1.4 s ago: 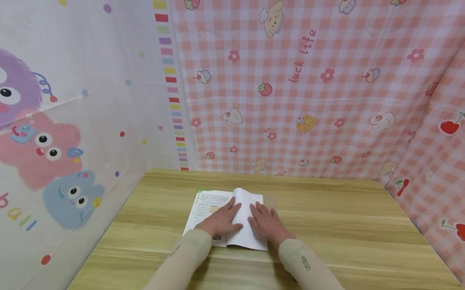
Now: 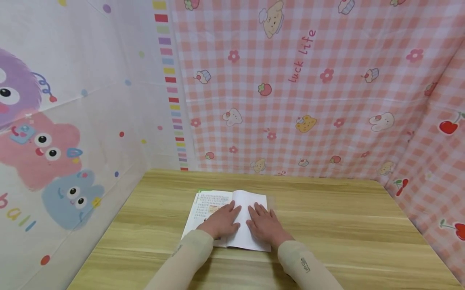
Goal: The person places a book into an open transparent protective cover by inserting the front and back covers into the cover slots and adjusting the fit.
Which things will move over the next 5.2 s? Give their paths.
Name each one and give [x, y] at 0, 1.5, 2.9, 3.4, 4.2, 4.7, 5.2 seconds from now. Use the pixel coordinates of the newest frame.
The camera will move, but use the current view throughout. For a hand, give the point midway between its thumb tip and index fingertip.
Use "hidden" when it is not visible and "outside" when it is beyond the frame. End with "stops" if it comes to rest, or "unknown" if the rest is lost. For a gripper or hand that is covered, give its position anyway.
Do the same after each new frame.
left hand: [238, 212] [239, 214] [238, 210] [239, 207] [239, 203] [242, 185] [242, 182]
right hand: [247, 211] [251, 208] [265, 207] [259, 203] [252, 190] [244, 185] [238, 184]

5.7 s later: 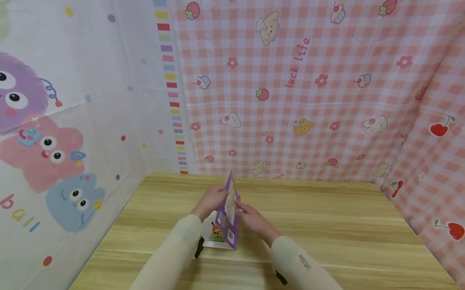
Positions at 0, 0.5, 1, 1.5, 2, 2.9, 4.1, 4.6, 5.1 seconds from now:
purple children's storybook with clear cover: [225, 216] [221, 215] [218, 216] [216, 218] [215, 220] [218, 221] [219, 221] [218, 219] [225, 216]
left hand: [229, 190] [218, 194] [209, 201] [202, 200] [198, 212] [202, 209] [207, 218] [207, 213] [214, 208]
right hand: [233, 202] [228, 222] [229, 225] [230, 225] [230, 225] [230, 224] [235, 212] [239, 207] [236, 202]

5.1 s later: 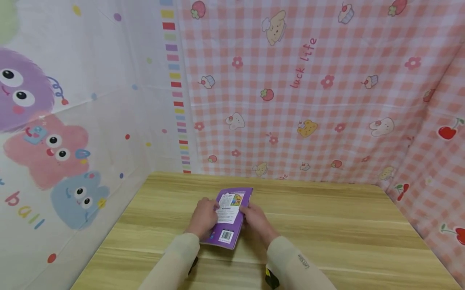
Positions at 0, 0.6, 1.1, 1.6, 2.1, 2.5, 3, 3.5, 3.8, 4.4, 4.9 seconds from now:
purple children's storybook with clear cover: [228, 217] [234, 201] [243, 185] [244, 198] [249, 218] [250, 222] [252, 224] stops
left hand: [217, 208] [238, 206] [237, 184] [227, 193] [227, 208] [237, 215] [242, 221] [242, 223] [241, 226] unknown
right hand: [239, 203] [244, 191] [249, 185] [260, 195] [265, 214] [263, 208] [261, 216] [261, 217] [261, 218] [262, 223] [258, 213]

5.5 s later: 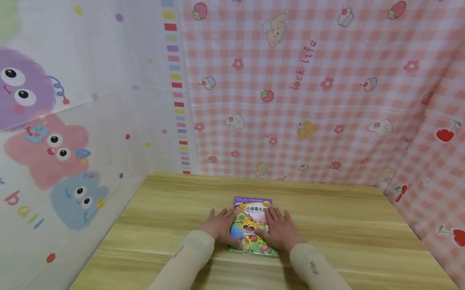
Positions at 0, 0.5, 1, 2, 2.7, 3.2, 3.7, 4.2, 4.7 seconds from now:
right hand: [258, 216] [262, 219] [263, 216] [272, 208] [258, 219] [260, 222] stops

